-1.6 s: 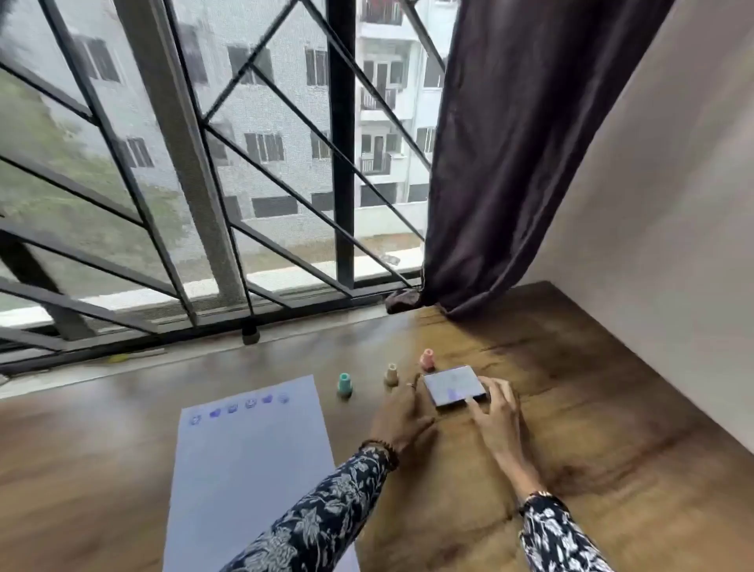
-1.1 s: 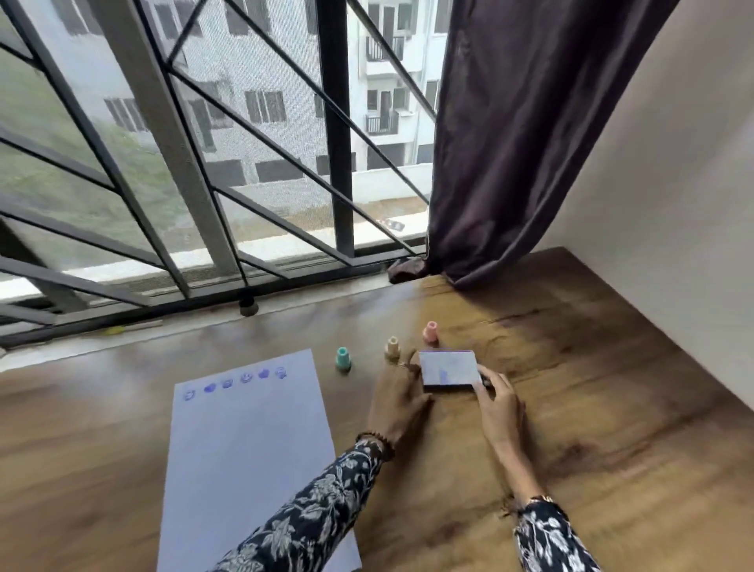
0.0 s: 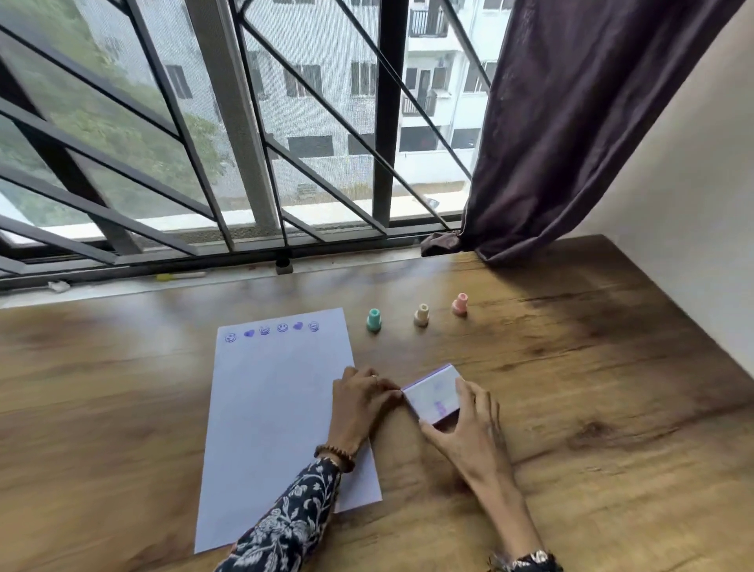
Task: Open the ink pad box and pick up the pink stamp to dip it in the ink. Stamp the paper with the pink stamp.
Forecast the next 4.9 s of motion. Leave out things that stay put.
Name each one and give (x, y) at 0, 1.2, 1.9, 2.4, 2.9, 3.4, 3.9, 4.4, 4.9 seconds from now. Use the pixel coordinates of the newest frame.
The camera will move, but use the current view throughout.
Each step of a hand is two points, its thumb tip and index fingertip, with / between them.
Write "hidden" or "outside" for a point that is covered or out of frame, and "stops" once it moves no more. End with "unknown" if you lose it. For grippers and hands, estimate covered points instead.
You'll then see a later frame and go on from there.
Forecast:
white ink pad lid: (435, 394) (486, 378) stops
pink stamp: (461, 303) (462, 300) (445, 353) (448, 378) (449, 361) (441, 402) (347, 352) (319, 320) (315, 317)
yellow smiley stamp cap: hidden hidden (433, 358) (387, 368) stops
left hand: (402, 387)/(402, 387) (419, 343)/(421, 347) (438, 356)/(434, 348) (395, 368)/(393, 354) (425, 434)/(408, 379) (410, 423)/(396, 373) (240, 377)/(229, 358) (219, 389)/(213, 349) (219, 390)/(212, 348)
right hand: (422, 425)/(457, 384) (456, 302)/(451, 284) (453, 348)/(443, 344) (459, 380)/(453, 371) (449, 352)/(446, 357) (438, 403)/(437, 401) (345, 353)/(345, 351) (325, 317)/(329, 316) (327, 313)/(329, 313)

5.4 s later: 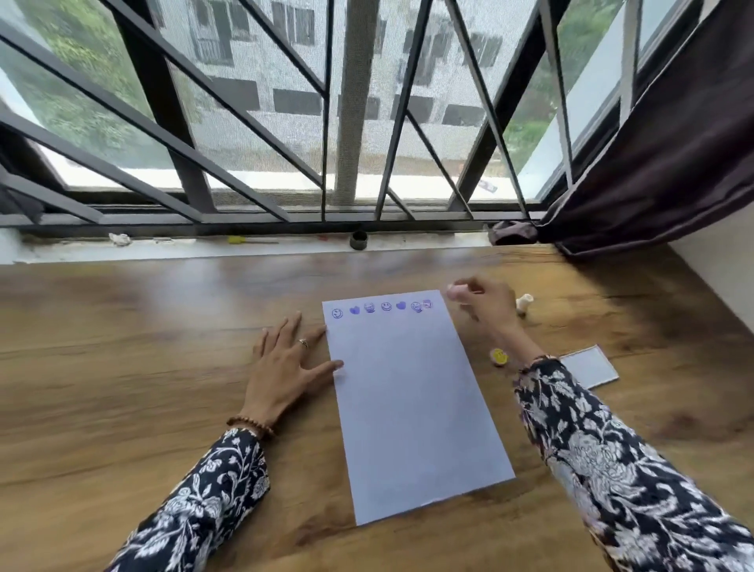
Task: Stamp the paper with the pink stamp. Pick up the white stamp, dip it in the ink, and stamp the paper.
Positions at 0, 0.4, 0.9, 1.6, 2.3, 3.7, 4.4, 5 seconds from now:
pink stamp: (457, 291) (551, 350) (571, 357) (560, 341) (564, 296) stops
cream white stamp: (523, 304) (523, 304) (523, 304) (523, 304) (521, 303) (569, 359) (575, 375) (556, 390)
yellow smiley stamp cap: (498, 356) (498, 356) (517, 343) (544, 339) hidden hidden hidden hidden
white stamp cap: hidden hidden hidden hidden hidden (537, 363) (492, 374) hidden
left hand: (337, 361)/(321, 323) (492, 374)/(488, 352) (534, 350)/(529, 344) (547, 341)/(554, 336) (526, 308)/(522, 297) (543, 375)/(541, 350) (495, 378)/(492, 357) (539, 408)/(524, 369)
right hand: (450, 292)/(451, 287) (543, 351)/(542, 346) (574, 360)/(571, 352) (570, 348)/(579, 336) (568, 297)/(563, 279) (578, 346)/(565, 360) (581, 369)/(582, 369) (554, 396)/(550, 392)

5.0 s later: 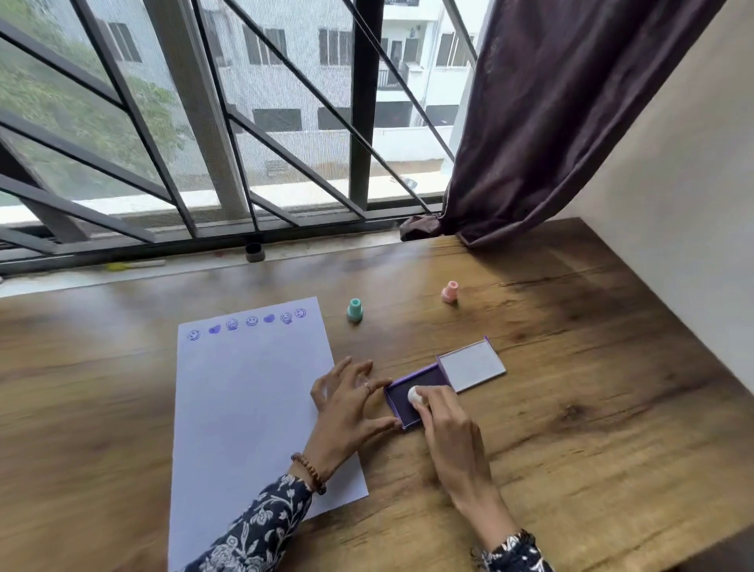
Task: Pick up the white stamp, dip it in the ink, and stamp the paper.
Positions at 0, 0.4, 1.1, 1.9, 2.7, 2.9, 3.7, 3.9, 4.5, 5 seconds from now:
cream white stamp: (417, 395) (412, 392) (184, 361) (161, 351) (367, 354) (405, 375) (399, 381) (289, 371) (188, 347) (227, 333)
left hand: (402, 417)/(392, 375) (400, 417)/(391, 376) (186, 412)/(175, 362) (183, 416)/(176, 362) (285, 388)/(290, 357) (367, 399)/(363, 355) (325, 400)/(318, 361) (211, 386)/(198, 352) (186, 390)/(173, 344) (177, 391)/(157, 339)
right hand: (413, 403)/(410, 399) (422, 389)/(420, 392) (197, 359)/(197, 357) (197, 336)/(189, 342) (375, 355)/(369, 345) (399, 378)/(402, 369) (405, 384)/(417, 387) (297, 374)/(309, 375) (206, 336)/(212, 331) (236, 328)/(239, 334)

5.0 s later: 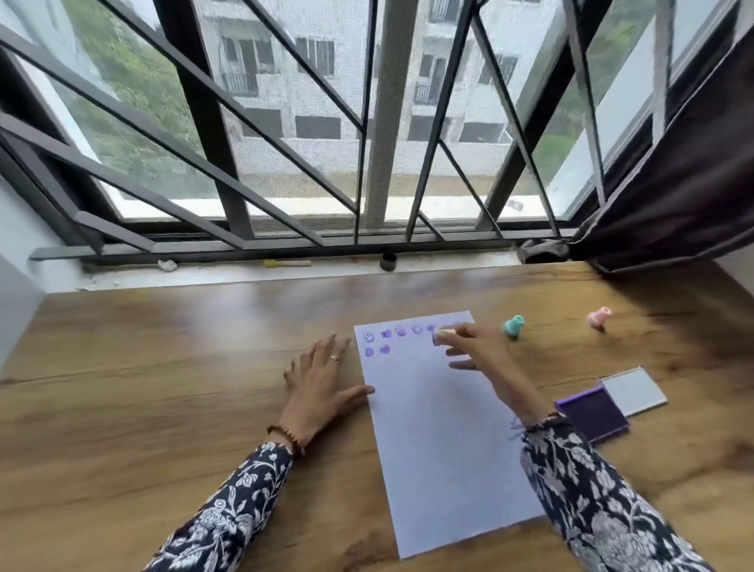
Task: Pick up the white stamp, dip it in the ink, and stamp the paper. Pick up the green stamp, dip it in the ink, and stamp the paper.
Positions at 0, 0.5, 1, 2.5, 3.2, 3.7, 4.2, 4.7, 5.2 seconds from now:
cream white stamp: (443, 337) (580, 377) (564, 383) (559, 369) (561, 320) stops
green stamp: (514, 326) (514, 326) (514, 326) (514, 326) (519, 330) (586, 363) (609, 405) (582, 417) (532, 389)
white stamp cap: (530, 396) (528, 395) (551, 395) (569, 371) hidden hidden hidden hidden hidden
green stamp cap: hidden hidden hidden hidden hidden (573, 369) (543, 391) stops
left hand: (371, 384)/(346, 334) (530, 401)/(525, 373) (560, 402)/(568, 388) (571, 380)/(590, 316) (528, 334)/(522, 323) (580, 379)/(579, 338) (551, 398)/(550, 372) (585, 433)/(566, 392) (446, 406)/(427, 365)
right hand: (437, 333)/(435, 338) (586, 376)/(582, 375) (575, 384)/(574, 378) (576, 363)/(576, 363) (574, 314)/(567, 300) (596, 349)/(586, 364) (608, 403)/(609, 397) (590, 418)/(584, 411) (536, 401)/(535, 394)

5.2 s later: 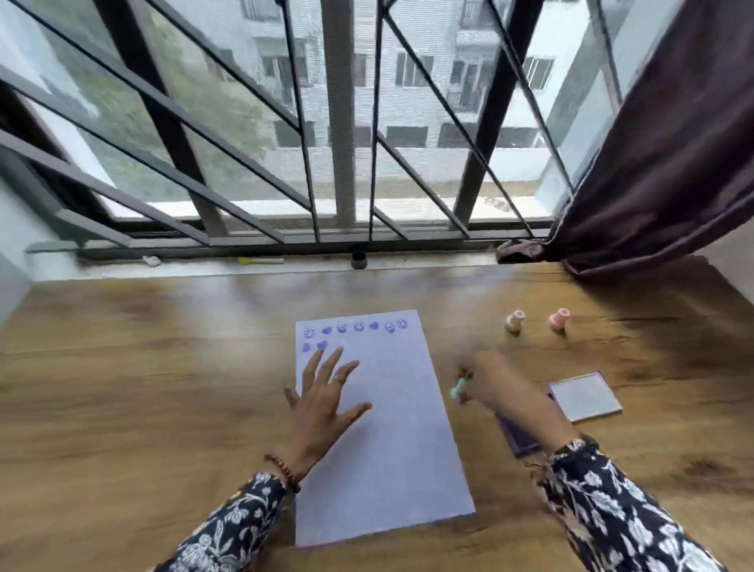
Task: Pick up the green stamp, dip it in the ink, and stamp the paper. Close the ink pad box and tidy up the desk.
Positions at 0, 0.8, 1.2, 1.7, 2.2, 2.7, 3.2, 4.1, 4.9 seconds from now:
white ink pad lid: (584, 397) (584, 397) (584, 397) (584, 397) (584, 397) (584, 397) (584, 397) (580, 413) (548, 422)
green stamp: (459, 387) (334, 339) (335, 332) (496, 382) (547, 391) (540, 378) (514, 368) (487, 324) (487, 324)
green stamp cap: (479, 390) (479, 390) (479, 390) (479, 390) (485, 386) (524, 381) (502, 373) hidden hidden
left hand: (370, 399)/(357, 358) (305, 397)/(300, 349) (304, 397)/(300, 348) (390, 382)/(389, 351) (496, 391)/(496, 374) (527, 393)/(511, 334) (511, 384)/(486, 323) (523, 438)/(505, 385) (513, 441)/(495, 394)
right hand: (461, 399)/(462, 391) (338, 333)/(339, 330) (334, 335)/(337, 329) (501, 385)/(495, 378) (540, 396)/(541, 385) (545, 385)/(535, 367) (512, 366)/(514, 358) (598, 394)/(597, 386) (534, 461)/(538, 437)

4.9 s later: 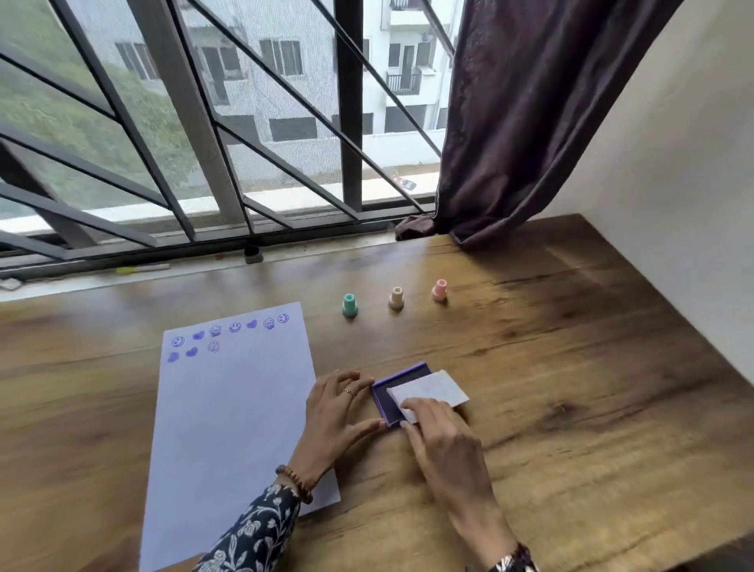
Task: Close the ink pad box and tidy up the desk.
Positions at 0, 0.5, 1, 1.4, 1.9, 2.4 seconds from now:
purple ink pad tray: (402, 392) (402, 392) (402, 392) (402, 392) (402, 392) (446, 367)
white ink pad lid: (428, 394) (424, 393) (418, 409) (416, 410) (406, 390) (443, 365)
left hand: (387, 418)/(373, 375) (374, 406)/(373, 376) (373, 409)/(371, 378) (374, 407)/(371, 376) (375, 408)/(368, 374) (425, 385)/(418, 378)
right hand: (400, 436)/(400, 412) (402, 411)/(432, 376) (395, 428)/(426, 393) (390, 427)/(424, 393) (382, 407)/(414, 371) (476, 371)/(473, 361)

